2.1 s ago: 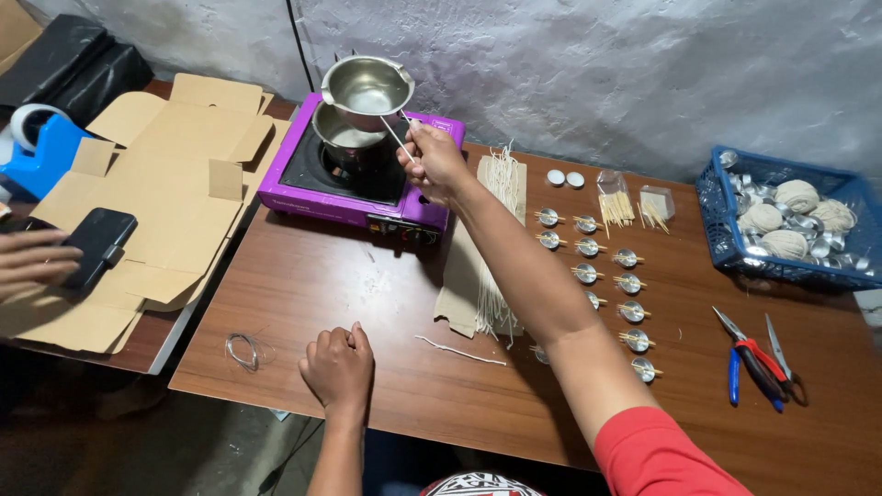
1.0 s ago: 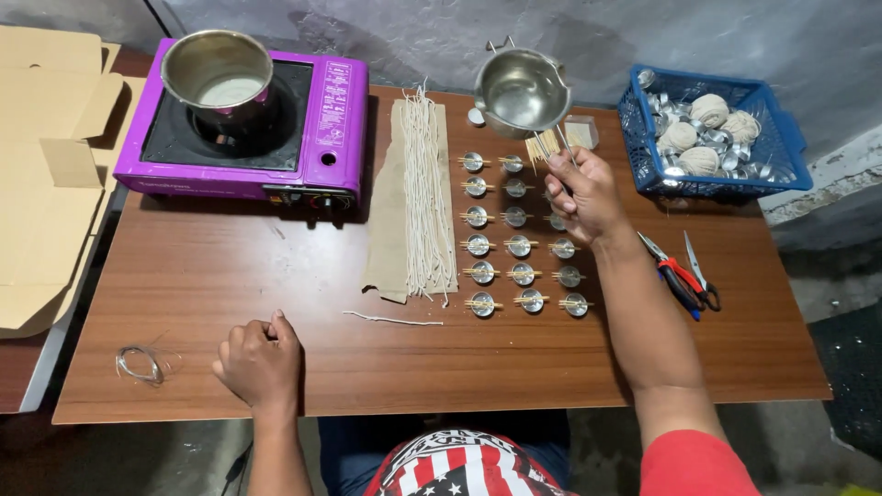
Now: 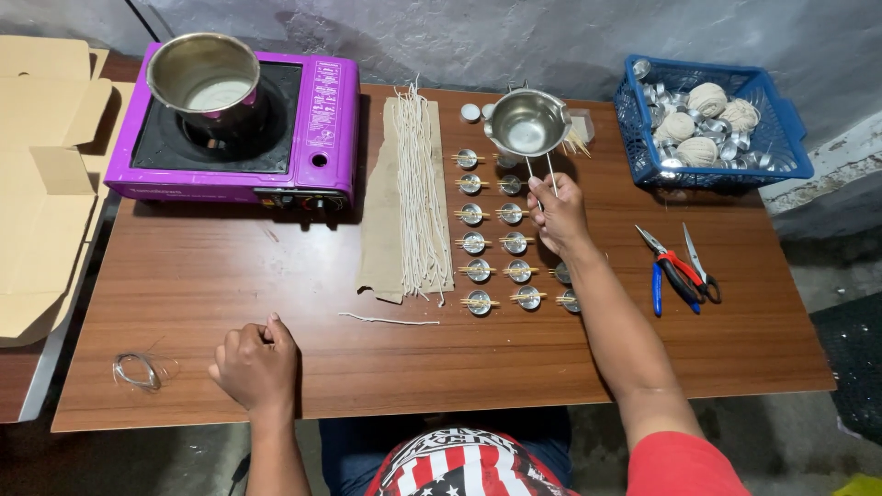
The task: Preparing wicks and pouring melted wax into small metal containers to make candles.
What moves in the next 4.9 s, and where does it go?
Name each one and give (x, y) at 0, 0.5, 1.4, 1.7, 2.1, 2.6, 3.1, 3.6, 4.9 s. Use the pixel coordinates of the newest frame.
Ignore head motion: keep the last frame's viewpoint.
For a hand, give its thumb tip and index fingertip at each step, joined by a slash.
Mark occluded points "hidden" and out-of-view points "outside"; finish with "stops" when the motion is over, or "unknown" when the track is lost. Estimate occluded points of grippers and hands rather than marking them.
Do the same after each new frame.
small steel melting pot with wire handle: (528, 125) (523, 126) (523, 126) (524, 125) (524, 126) (523, 126) (521, 125) (521, 125) (563, 137)
right hand: (532, 179)/(544, 186) (526, 179)/(538, 184) (527, 178)/(540, 183) (527, 179)/(538, 184) (527, 179)/(538, 183) (527, 176)/(539, 178) (527, 175)/(538, 177) (527, 174)/(538, 176) (564, 187)/(577, 195)

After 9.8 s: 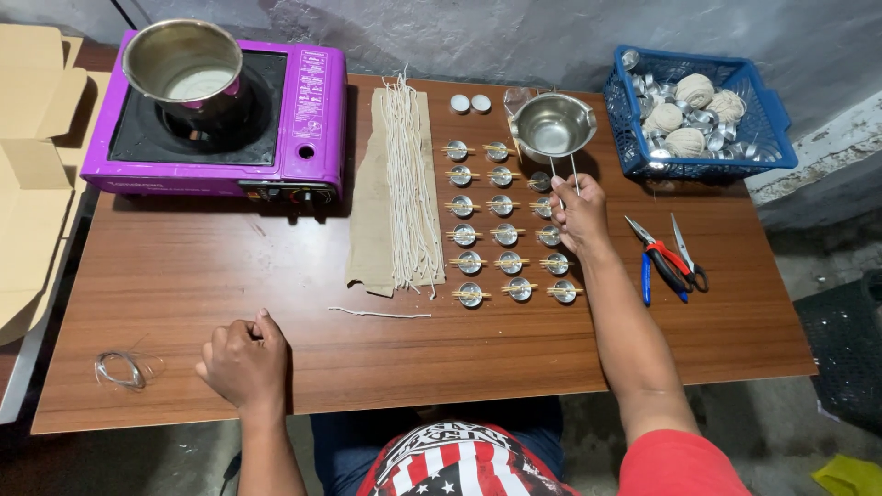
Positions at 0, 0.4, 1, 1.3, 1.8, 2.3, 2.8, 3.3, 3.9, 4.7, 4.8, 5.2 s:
small steel melting pot with wire handle: (554, 128) (540, 134) (523, 142) stops
right hand: (554, 179)/(569, 187) (546, 189)/(559, 196) (530, 198)/(542, 200) (531, 199)/(543, 200) (531, 199)/(542, 200) (530, 199)/(541, 201) (531, 199)/(543, 200) (530, 199)/(543, 200) (531, 200)/(543, 200) (528, 200)/(541, 200) (527, 200)/(540, 201) (536, 197)/(549, 200)

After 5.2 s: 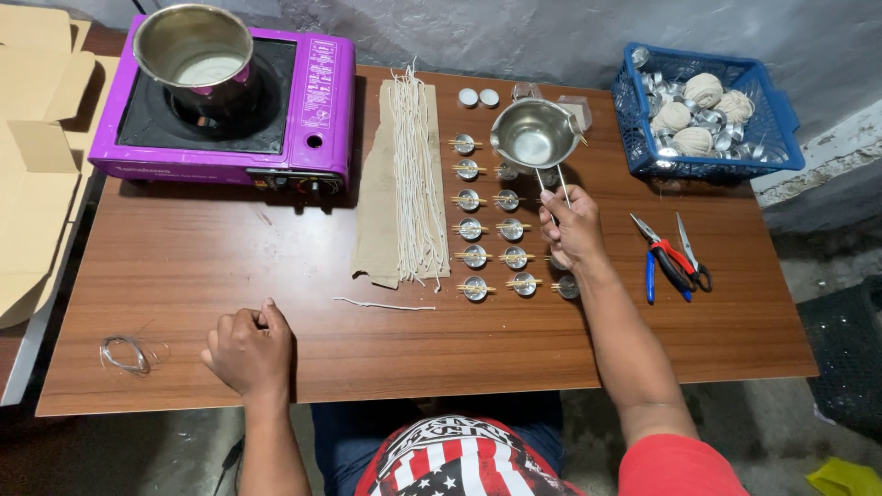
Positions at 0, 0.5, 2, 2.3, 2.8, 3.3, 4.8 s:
small steel melting pot with wire handle: (535, 136) (562, 139) (575, 150) stops
right hand: (543, 192)/(556, 195) (567, 195)/(580, 198) (574, 203)/(587, 205) stops

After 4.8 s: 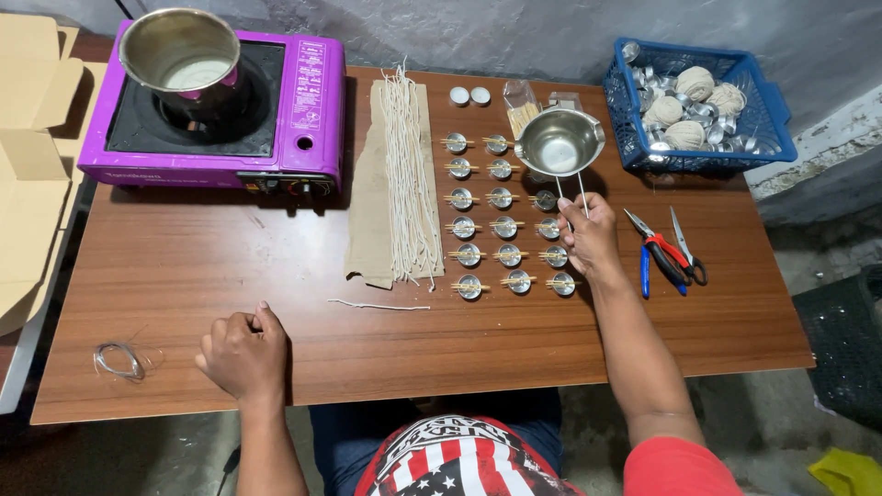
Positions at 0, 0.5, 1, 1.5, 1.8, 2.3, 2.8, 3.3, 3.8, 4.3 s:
small steel melting pot with wire handle: (560, 143) (559, 143) (560, 140) (584, 143) (597, 149) (607, 154) stops
right hand: (563, 200)/(575, 201) (563, 199)/(575, 200) (566, 193)/(578, 196) (585, 197)/(600, 206) (593, 204)/(610, 211) stops

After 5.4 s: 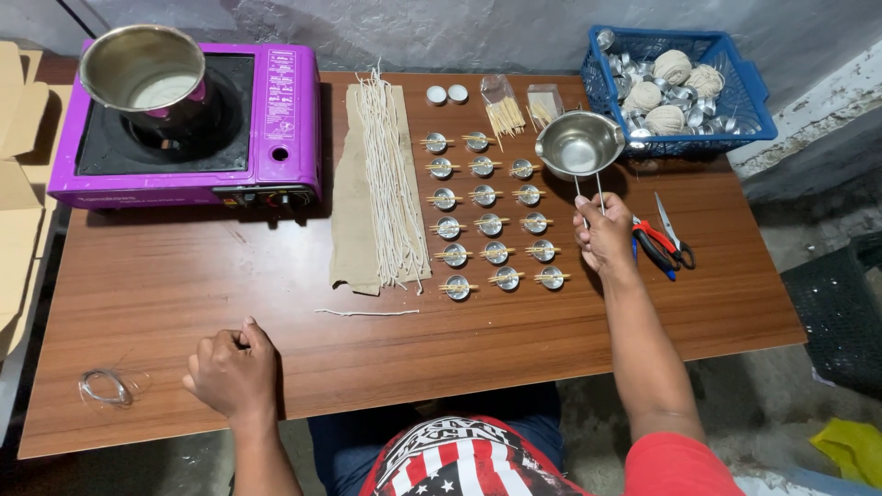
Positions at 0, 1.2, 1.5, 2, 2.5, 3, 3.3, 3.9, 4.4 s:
small steel melting pot with wire handle: (580, 146) (580, 148) (584, 159) (592, 176) stops
right hand: (579, 199)/(595, 205) (580, 202)/(596, 208) (586, 213)/(602, 221) (590, 232)/(608, 238) stops

